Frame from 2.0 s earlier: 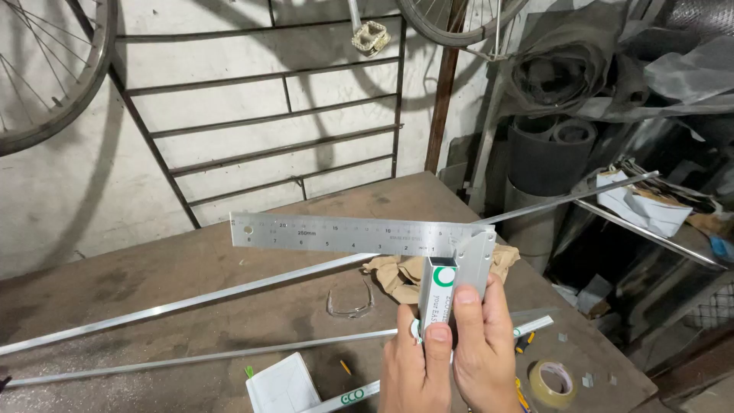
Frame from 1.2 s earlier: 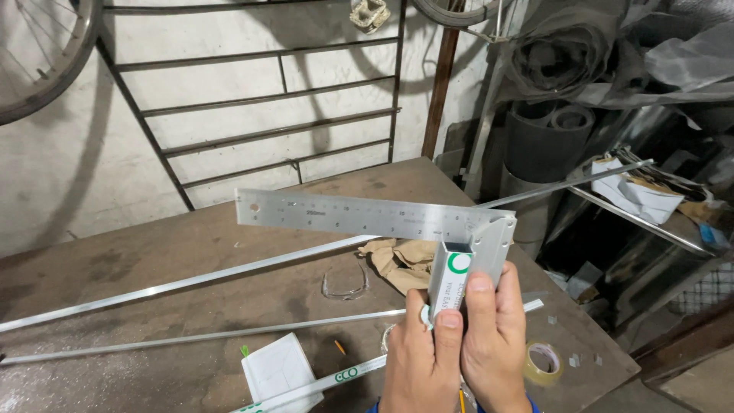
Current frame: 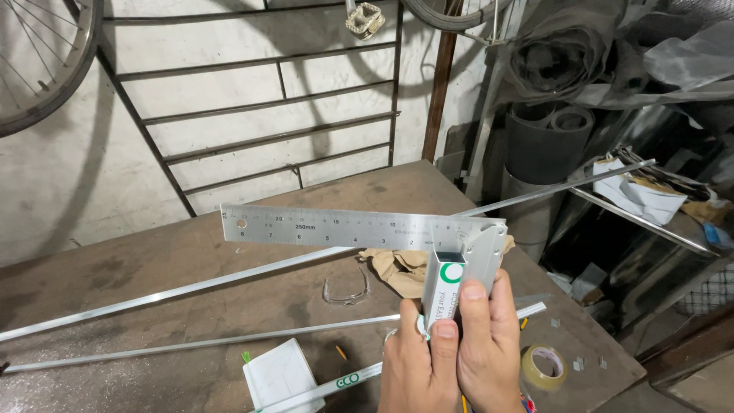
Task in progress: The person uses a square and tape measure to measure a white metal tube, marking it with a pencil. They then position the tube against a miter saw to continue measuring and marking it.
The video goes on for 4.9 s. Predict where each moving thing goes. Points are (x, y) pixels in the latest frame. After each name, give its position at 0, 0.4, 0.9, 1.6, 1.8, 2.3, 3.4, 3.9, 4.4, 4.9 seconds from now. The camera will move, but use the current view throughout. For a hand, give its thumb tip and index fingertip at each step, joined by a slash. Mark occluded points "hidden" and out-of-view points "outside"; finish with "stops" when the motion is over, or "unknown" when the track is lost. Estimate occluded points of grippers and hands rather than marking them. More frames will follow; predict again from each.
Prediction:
metal try square: (404, 232) (413, 214) (408, 212) (405, 221) (404, 220) (408, 218) (407, 217) (400, 211) stops
short white metal tube: (442, 304) (435, 296) (437, 291) (437, 296) (439, 294) (442, 292) (432, 296) (429, 288) (440, 286) (436, 282)
left hand: (447, 319)/(436, 303) (454, 319)/(418, 286) (433, 298)/(432, 282) (436, 306)/(433, 287) (438, 305)/(433, 284) (441, 303)/(435, 282) (455, 311)/(424, 259) (425, 298)/(411, 270) (433, 295)/(430, 269) (428, 290)/(429, 258)
right hand: (474, 285)/(458, 278) (491, 271)/(470, 264) (482, 271)/(465, 262) (475, 279)/(460, 273) (473, 278)/(459, 273) (477, 274)/(459, 267) (491, 275)/(472, 266) (481, 263)/(460, 250) (479, 265)/(460, 256) (474, 262)/(455, 253)

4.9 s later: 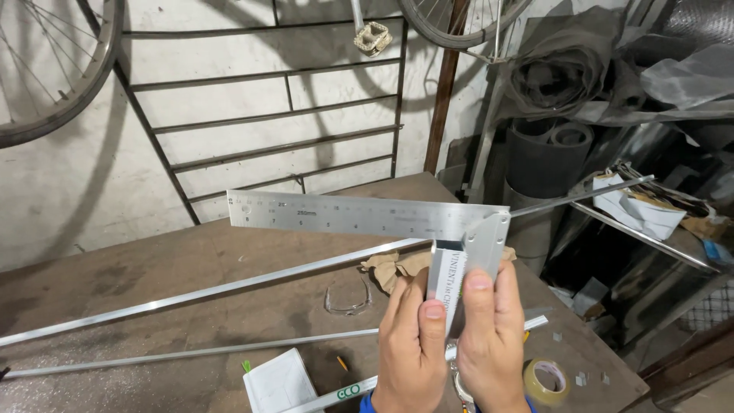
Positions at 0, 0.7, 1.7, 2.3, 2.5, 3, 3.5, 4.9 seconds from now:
metal try square: (407, 219) (408, 222) (409, 230) (408, 240) (407, 241) (414, 236) (412, 230) (410, 245)
short white metal tube: (443, 291) (458, 293) (469, 291) (471, 294) (473, 294) (464, 304) (455, 298) (476, 289)
left hand: (435, 299)/(436, 267) (451, 305)/(434, 272) (460, 312)/(444, 270) (464, 318)/(443, 274) (464, 318)/(443, 273) (453, 319)/(447, 275) (469, 328)/(439, 270) (464, 310)/(447, 263)
right hand: (480, 272)/(460, 262) (497, 279)/(475, 267) (505, 283)/(482, 259) (508, 285)/(483, 256) (507, 285)/(482, 258) (505, 298)/(492, 273) (493, 291)/(477, 276) (517, 287)/(488, 254)

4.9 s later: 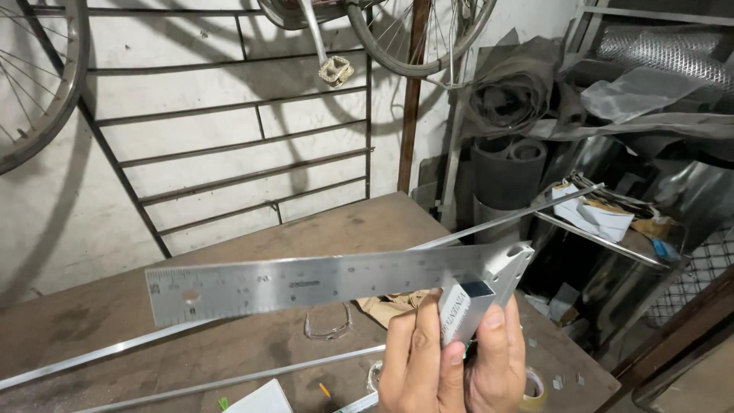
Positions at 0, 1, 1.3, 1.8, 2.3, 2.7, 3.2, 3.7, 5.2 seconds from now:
metal try square: (396, 273) (390, 291) (389, 272) (478, 349) outside outside hidden hidden hidden
short white metal tube: (462, 317) (455, 326) (445, 323) (390, 339) outside outside outside outside outside
left hand: (452, 339)/(433, 292) (442, 344)/(425, 298) (452, 347)/(425, 293) (398, 355)/(378, 320) (422, 408)/(413, 373) outside outside outside outside
right hand: (501, 311)/(471, 278) (490, 319)/(469, 275) (480, 313)/(461, 283) (491, 372)/(482, 366) (411, 393)/(405, 383) outside outside outside outside

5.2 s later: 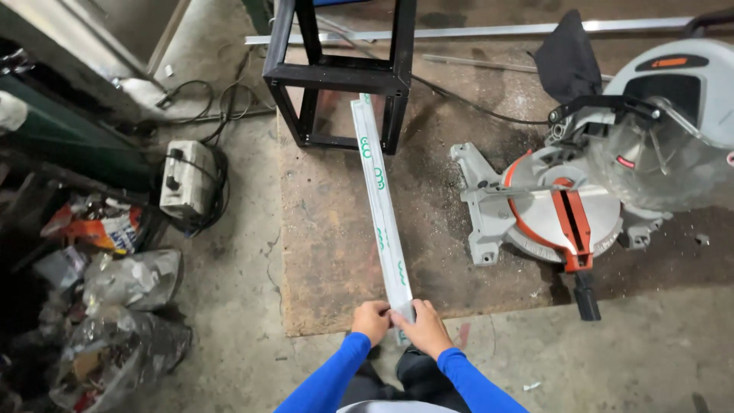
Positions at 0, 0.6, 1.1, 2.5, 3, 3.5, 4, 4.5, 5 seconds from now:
short white metal tube: (385, 206) (392, 267) (405, 251) (415, 258) (416, 259) (412, 256) (416, 256) (407, 247) (411, 252)
short white metal tube: (378, 224) (377, 270) (406, 256) (407, 254) (408, 254) (404, 252) (408, 251) (415, 247) (424, 252)
left hand: (392, 315)/(391, 306) (313, 230)/(289, 216) (314, 223)/(297, 206) (308, 220)/(301, 213) (307, 213)/(299, 212) (310, 219)/(307, 216) (307, 218)/(300, 209) (308, 213)/(301, 208) (311, 214)/(304, 210)
right hand: (395, 316)/(409, 302) (489, 345)/(488, 318) (510, 320)/(555, 309) (513, 315)/(528, 306) (513, 315)/(529, 308) (512, 315)/(528, 309) (513, 310)/(528, 302) (521, 311)/(537, 305) (524, 315)/(541, 309)

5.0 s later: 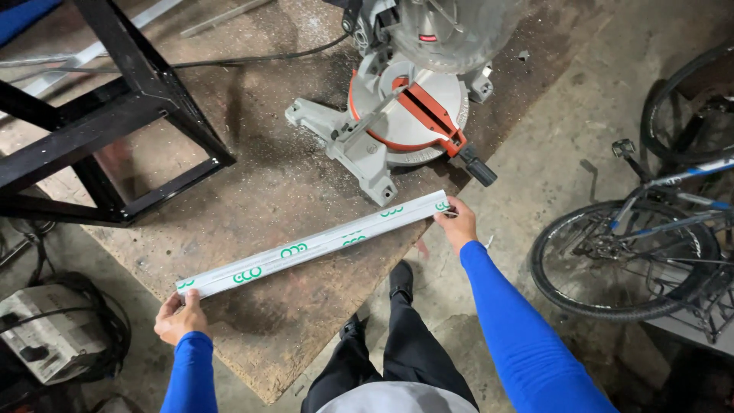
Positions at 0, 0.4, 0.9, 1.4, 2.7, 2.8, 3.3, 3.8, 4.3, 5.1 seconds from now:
short white metal tube: (314, 242) (317, 264) (270, 229) (162, 180) hidden hidden hidden hidden hidden hidden
short white metal tube: (319, 251) (316, 275) (261, 239) (147, 186) hidden hidden hidden hidden hidden hidden
left hand: (191, 291)/(179, 293) (153, 281)/(121, 281) (280, 241)/(277, 237) (236, 236)/(227, 232) (566, 52)/(556, 44) (568, 14)/(554, 4) outside outside outside (569, 3)/outside
right hand: (436, 214)/(443, 198) (442, 252)/(443, 249) (350, 269)/(354, 263) (371, 273)/(374, 268) (628, 111)/(625, 114) (634, 98)/(630, 102) (661, 20)/(657, 24) outside outside outside

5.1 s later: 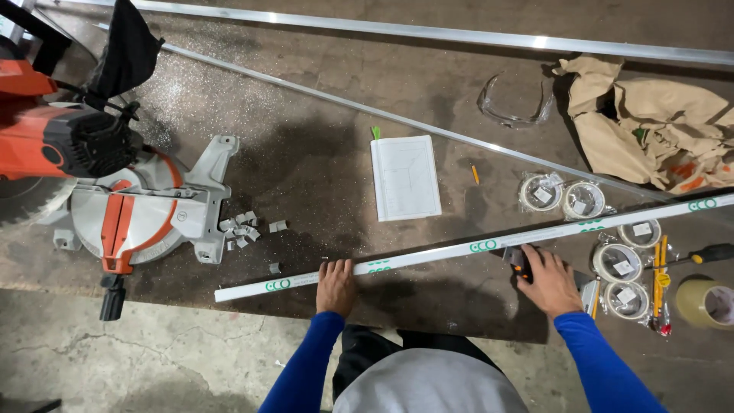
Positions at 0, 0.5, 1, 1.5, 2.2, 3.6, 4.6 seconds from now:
long white metal tube: (476, 247) (471, 257) (472, 257) (467, 273) (467, 273) (445, 260) (425, 265)
orange and black tape measure: (520, 265) (520, 265) (520, 265) (520, 265) (520, 265) (536, 278) (503, 267)
left hand: (350, 278)/(350, 265) (339, 285)/(341, 273) (337, 294)/(340, 268) (325, 345)/(324, 328) (263, 371)/(258, 367) (327, 297)/(328, 281) (303, 297)/(292, 276)
right hand: (519, 280)/(527, 244) (518, 294)/(524, 257) (519, 293)/(512, 307) (487, 298)/(490, 304) (570, 289)/(560, 289) (528, 288)/(555, 265) (498, 260)/(513, 260)

